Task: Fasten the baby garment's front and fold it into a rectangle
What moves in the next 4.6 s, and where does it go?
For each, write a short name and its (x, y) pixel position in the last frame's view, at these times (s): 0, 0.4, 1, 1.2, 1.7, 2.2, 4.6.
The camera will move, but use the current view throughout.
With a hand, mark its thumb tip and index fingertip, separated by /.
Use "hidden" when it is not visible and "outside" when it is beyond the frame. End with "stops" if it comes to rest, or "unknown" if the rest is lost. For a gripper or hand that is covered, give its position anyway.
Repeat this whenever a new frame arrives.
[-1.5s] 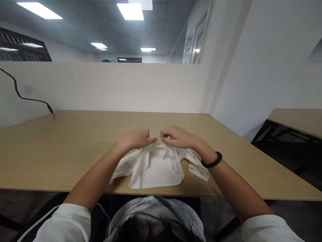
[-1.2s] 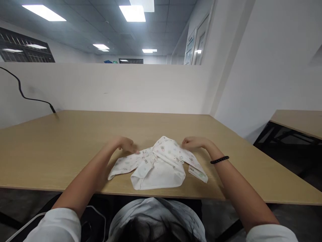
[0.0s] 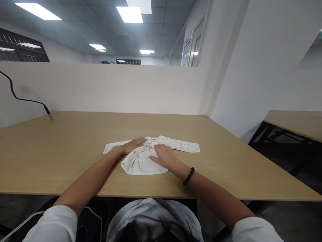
left hand: (144, 147)/(147, 141) (144, 148)/(148, 142) (143, 146)/(147, 142) (145, 142)/(145, 138) (149, 138)/(148, 139) (151, 138)/(149, 138) (119, 174)/(130, 168)
right hand: (150, 157)/(155, 151) (150, 151)/(151, 150) (165, 166)/(162, 166) (158, 170)/(161, 171) (151, 141)/(152, 139) (150, 141)/(152, 141) (220, 171)/(225, 170)

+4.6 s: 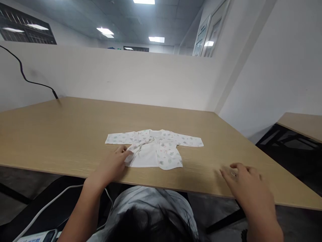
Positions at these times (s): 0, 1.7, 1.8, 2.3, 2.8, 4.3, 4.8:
left hand: (122, 163)/(133, 158) (143, 136)/(142, 129) (148, 135)/(150, 131) (150, 133)/(149, 134) (151, 136)/(152, 136) (151, 133)/(150, 135) (145, 133)/(146, 128)
right hand: (225, 171)/(230, 170) (170, 138)/(172, 130) (163, 135)/(162, 130) (157, 137)/(155, 136) (158, 163)/(160, 160) (164, 167)/(168, 166) (149, 158)/(148, 160)

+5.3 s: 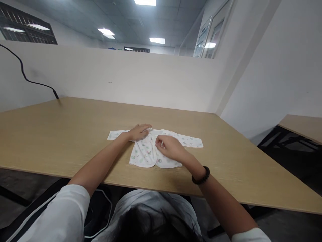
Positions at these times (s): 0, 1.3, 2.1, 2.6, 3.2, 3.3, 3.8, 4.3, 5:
left hand: (149, 132)/(152, 129) (155, 138)/(154, 137) (156, 138)/(155, 138) (156, 140)/(155, 136) (154, 138)/(154, 138) (154, 138)/(153, 139) (155, 144)/(157, 143) (156, 144)/(152, 145) (155, 142)/(154, 143)
right hand: (157, 146)/(157, 146) (160, 137)/(160, 138) (158, 140)/(157, 138) (159, 139)/(158, 137) (153, 144)/(157, 144) (156, 143)/(159, 144) (160, 143)/(163, 143) stops

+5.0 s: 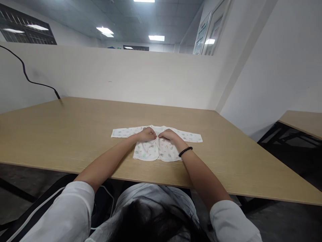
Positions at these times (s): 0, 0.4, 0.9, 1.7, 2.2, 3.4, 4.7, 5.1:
left hand: (156, 138)/(154, 139) (156, 139)/(156, 140) (156, 146)/(156, 145) (160, 146)/(157, 146) (160, 145)/(154, 144) (155, 138)/(158, 132) (151, 134)/(148, 127) (147, 131)/(143, 124)
right hand: (159, 138)/(162, 138) (161, 138)/(164, 137) (161, 146)/(163, 145) (162, 145)/(162, 145) (161, 146)/(162, 145) (157, 137)/(158, 133) (162, 136)/(165, 130) (165, 132)/(169, 128)

